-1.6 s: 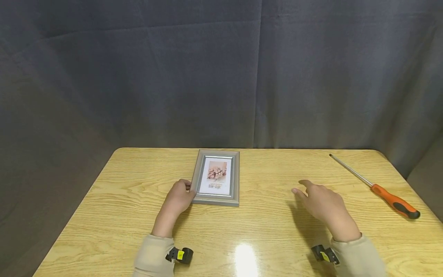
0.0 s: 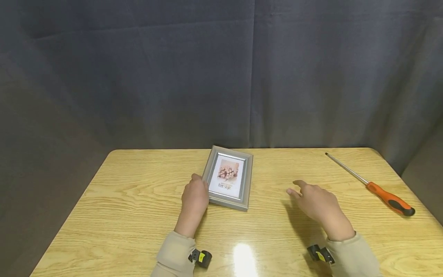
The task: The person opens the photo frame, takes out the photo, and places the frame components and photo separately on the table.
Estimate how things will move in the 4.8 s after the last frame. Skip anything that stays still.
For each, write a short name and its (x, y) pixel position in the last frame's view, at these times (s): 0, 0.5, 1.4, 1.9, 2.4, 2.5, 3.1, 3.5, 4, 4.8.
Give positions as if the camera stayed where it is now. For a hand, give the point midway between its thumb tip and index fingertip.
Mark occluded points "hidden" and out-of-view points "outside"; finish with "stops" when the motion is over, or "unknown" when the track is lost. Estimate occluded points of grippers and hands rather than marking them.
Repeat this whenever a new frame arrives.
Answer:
gray photo frame: (227, 177) (226, 172) (214, 159) (224, 154) (235, 156) (239, 158) (241, 175) (242, 179) (242, 181) (242, 182)
left hand: (204, 179) (204, 166) (200, 150) (216, 155) (231, 162) (235, 164) (250, 189) (248, 199) (247, 205) (246, 188)

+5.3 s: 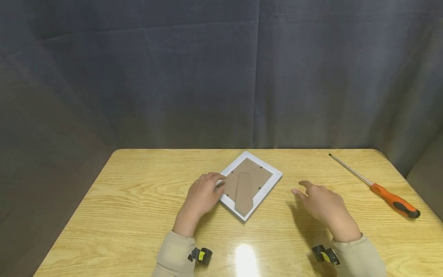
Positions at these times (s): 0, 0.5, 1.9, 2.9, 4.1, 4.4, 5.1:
gray photo frame: (244, 182) (245, 182) (250, 181) (259, 182) stops
left hand: (226, 180) (221, 184) (236, 200) (242, 197) stops
right hand: (292, 183) (292, 184) (292, 184) (292, 183) (329, 173) (339, 172) (371, 178)

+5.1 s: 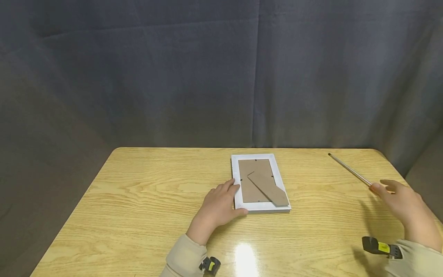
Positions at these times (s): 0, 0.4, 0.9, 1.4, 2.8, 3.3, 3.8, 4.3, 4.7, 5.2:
orange-handled screwdriver: (372, 186) (372, 186) (372, 186) (373, 186) (363, 191) (365, 187) (363, 178) (352, 171) (339, 172) (321, 175)
right hand: (370, 178) (382, 183) (392, 189) (384, 192) (364, 193) (365, 190) (363, 182) (348, 173) (336, 173) (319, 175)

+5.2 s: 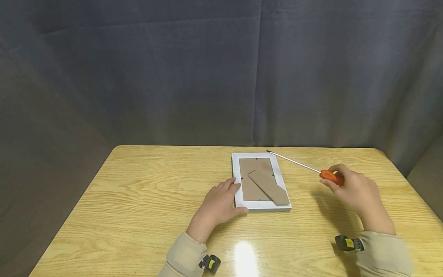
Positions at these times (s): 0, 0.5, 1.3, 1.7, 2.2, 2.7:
orange-handled screwdriver: (322, 174) (305, 179) (299, 183) (297, 183) (296, 178) (292, 168)
right hand: (320, 174) (304, 180) (299, 183) (298, 182) (297, 179) (298, 166)

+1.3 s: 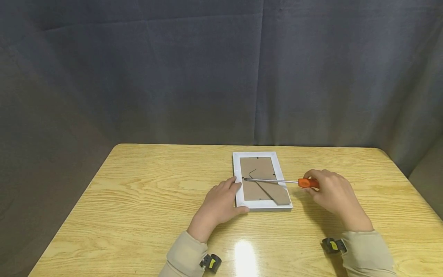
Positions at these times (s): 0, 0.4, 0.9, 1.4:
orange-handled screwdriver: (300, 182) (298, 182) (297, 178) (293, 168)
right hand: (300, 182) (299, 182) (298, 178) (299, 166)

